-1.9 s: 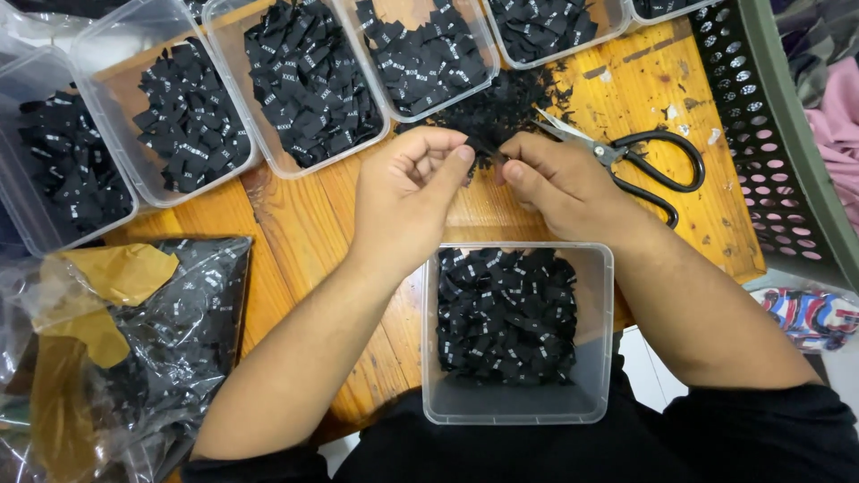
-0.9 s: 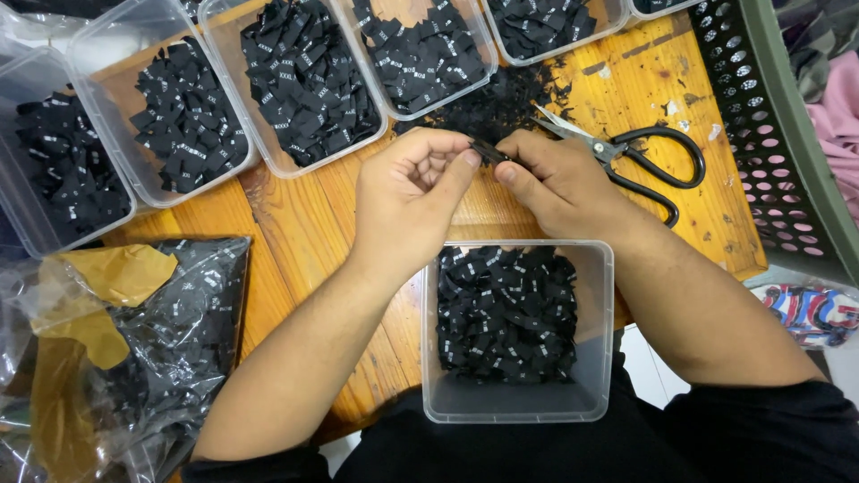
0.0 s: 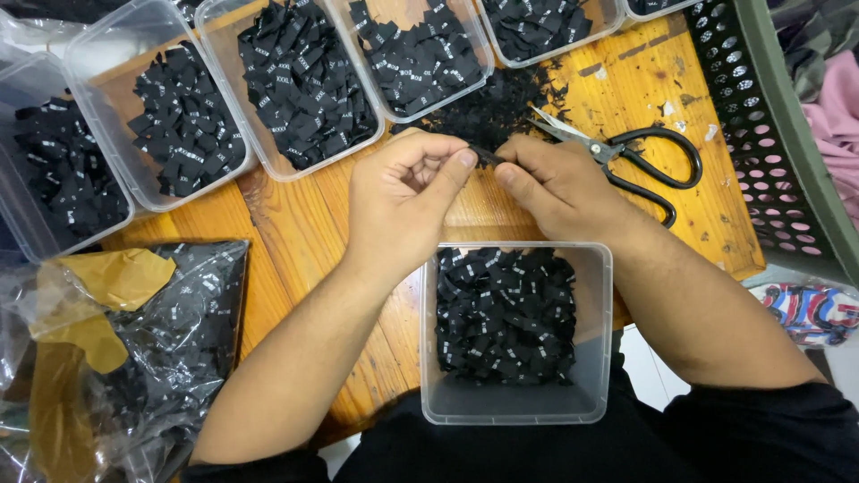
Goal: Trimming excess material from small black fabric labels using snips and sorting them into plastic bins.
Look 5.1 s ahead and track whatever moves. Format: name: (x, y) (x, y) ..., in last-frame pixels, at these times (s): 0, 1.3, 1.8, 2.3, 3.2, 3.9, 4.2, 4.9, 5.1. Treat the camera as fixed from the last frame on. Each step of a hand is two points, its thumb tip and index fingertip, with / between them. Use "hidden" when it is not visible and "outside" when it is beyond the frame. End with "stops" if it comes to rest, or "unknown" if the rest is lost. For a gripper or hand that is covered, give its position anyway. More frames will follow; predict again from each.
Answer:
small black thread snips: (503, 161) (504, 164) (503, 163) (510, 146) (517, 150) (513, 151) (504, 160) (491, 180) (489, 179)
small black fabric label: (474, 150) (476, 154) (476, 154) (453, 142) hidden hidden hidden hidden hidden
left hand: (470, 155)/(475, 151) (472, 160)/(477, 160) (472, 157)/(476, 157) (445, 145)/(451, 135) (154, 138)/(160, 123) (343, 169)/(364, 137) (471, 298)/(481, 319) (525, 321)/(524, 337) (525, 325)/(521, 343)
right hand: (502, 158)/(494, 181) (504, 162)/(495, 180) (504, 160)/(496, 185) (518, 151)/(505, 172) (519, 159)/(515, 177) (516, 159)/(517, 177) (495, 173)/(513, 148) (482, 188)/(497, 162) (482, 191)/(494, 164)

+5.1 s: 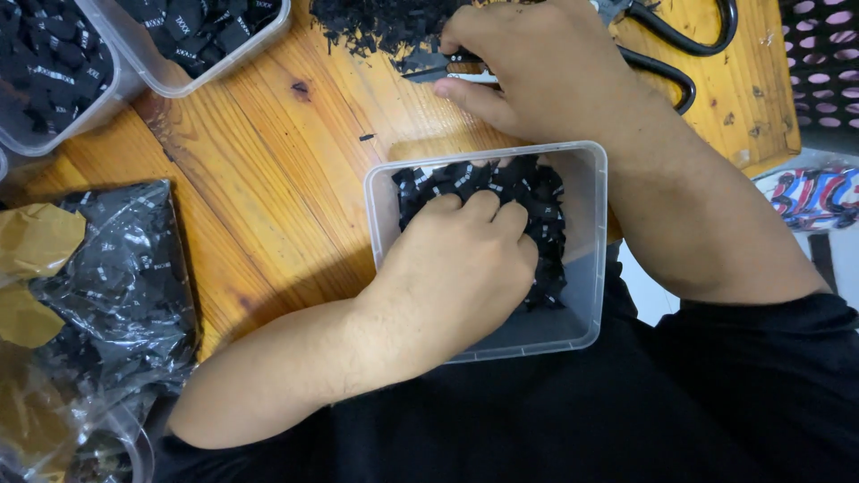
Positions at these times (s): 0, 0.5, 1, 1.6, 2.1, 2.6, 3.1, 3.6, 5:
small black thread snips: (451, 67) (452, 66) (478, 20) (490, 12) (497, 0) (463, 8) (458, 22) (459, 32) (459, 36)
small black fabric label: hidden hidden (480, 235) (420, 40) (432, 32) (414, 7) (418, 12) (419, 20) (417, 19)
left hand: (503, 249)/(499, 270) (499, 246)/(507, 259) (518, 221)/(509, 222) (424, 70)/(413, 67) (447, 54)/(431, 10) (402, 16)/(408, 2) (406, 23)/outside (406, 33)/(406, 10) (408, 26)/(413, 13)
right hand: (443, 84)/(456, 44) (443, 83)/(454, 46) (456, 36)/outside (439, 45)/(433, 9) (450, 19)/(448, 5) outside/(446, 35) (459, 29)/(453, 50) (453, 29)/(453, 58) (450, 30)/(455, 63)

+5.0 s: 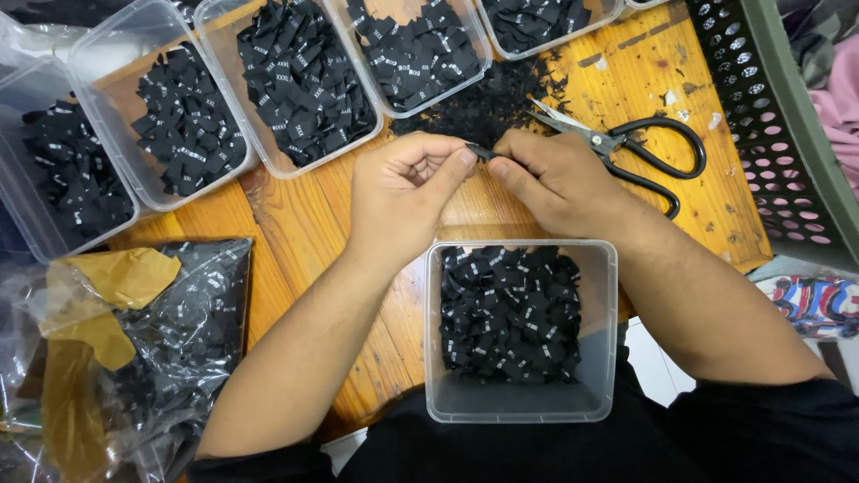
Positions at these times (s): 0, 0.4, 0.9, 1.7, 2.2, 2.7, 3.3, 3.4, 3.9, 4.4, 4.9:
small black thread snips: (499, 160) (502, 152) (500, 160) (518, 124) (540, 138) (548, 115) (535, 142) (531, 143) (527, 127) (548, 124) (540, 140)
small black fabric label: (474, 149) (477, 148) (478, 153) (478, 138) (493, 137) (500, 137) (483, 158) (471, 157) hidden hidden hidden
left hand: (467, 152)/(471, 145) (466, 151)/(473, 143) (470, 154)/(475, 147) (466, 157)/(473, 118) (458, 169)/(486, 113) (468, 173)/(496, 119) (473, 166)/(475, 147) (460, 162)/(462, 149) (51, 199)/(58, 236) (53, 201)/(18, 190) (484, 307)/(493, 320)
right hand: (494, 156)/(495, 176) (504, 151)/(505, 175) (499, 155)/(497, 177) (529, 126)/(507, 147) (514, 144)/(504, 136) (506, 140)/(507, 136) (494, 155)/(493, 147) (500, 152)/(493, 141) (519, 147)/(494, 129) (531, 145)/(515, 126) (525, 153)/(502, 139)

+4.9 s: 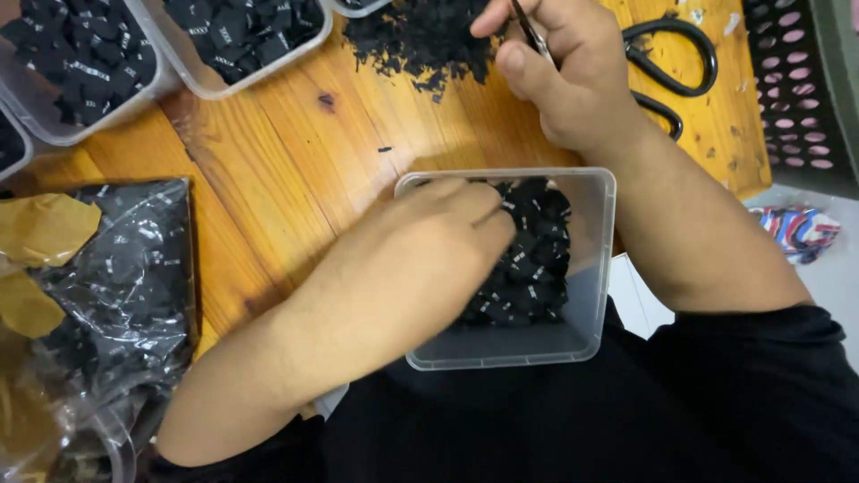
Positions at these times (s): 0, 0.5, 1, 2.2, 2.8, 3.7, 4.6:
small black thread snips: (530, 30) (536, 49) (542, 55) (532, 59) (516, 67) (502, 66) (510, 57)
left hand: (461, 245)/(472, 259) (474, 255)/(485, 270) (457, 261)/(465, 280) (446, 231)/(439, 251) (417, 209)/(432, 231) (460, 193)/(446, 216) outside
right hand: (511, 45)/(482, 32) (500, 50)/(476, 39) (502, 57)/(481, 50) (490, 69)/(479, 65) (477, 77)/(473, 75) (461, 82)/(462, 74) (490, 94)/(470, 90)

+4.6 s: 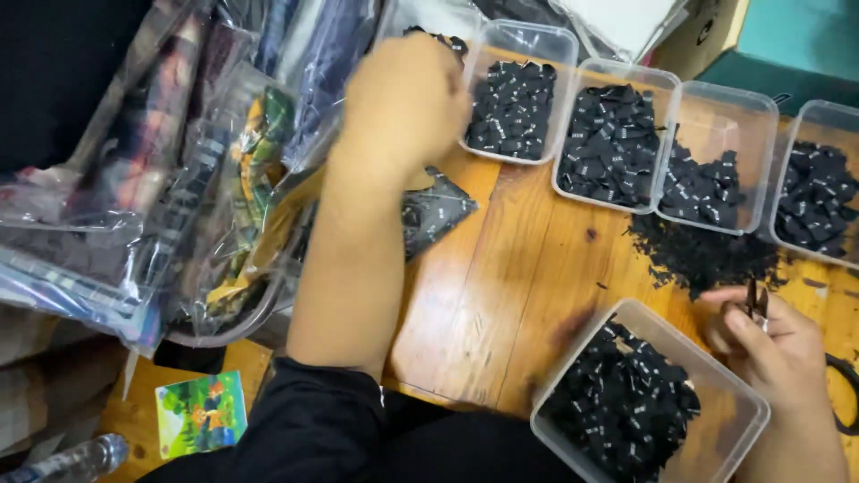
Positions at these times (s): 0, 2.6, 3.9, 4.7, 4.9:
small black fabric label: hidden hidden (755, 326) (765, 276) (746, 270)
left hand: (450, 90)/(454, 117) (596, 385)/(583, 402) (750, 330)/(766, 324) (752, 284)/(766, 270) (733, 278)/(751, 255)
right hand: (724, 315)/(704, 301) (714, 307)/(702, 295) (729, 306)/(715, 293) (790, 320)/(727, 303) (784, 305)/(728, 302)

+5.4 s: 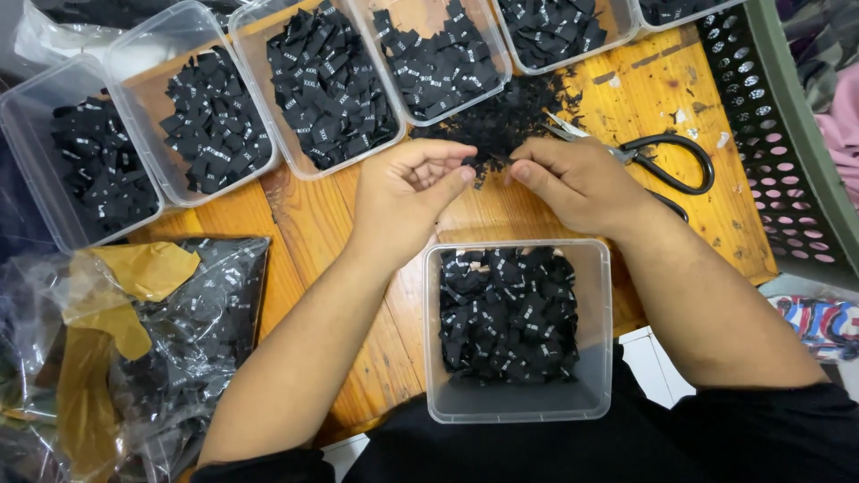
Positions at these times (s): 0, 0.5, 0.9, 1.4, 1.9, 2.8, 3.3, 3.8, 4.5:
left hand: (472, 171)/(470, 144) (478, 175)/(468, 152) (476, 173)/(466, 151) (480, 175)/(470, 153) (483, 176)/(474, 152) (481, 174)/(481, 164) stops
right hand: (514, 158)/(504, 176) (509, 162)/(505, 178) (511, 162)/(505, 178) (511, 163)/(503, 179) (513, 164)/(505, 183) (510, 167)/(502, 182) (507, 169)/(501, 183) stops

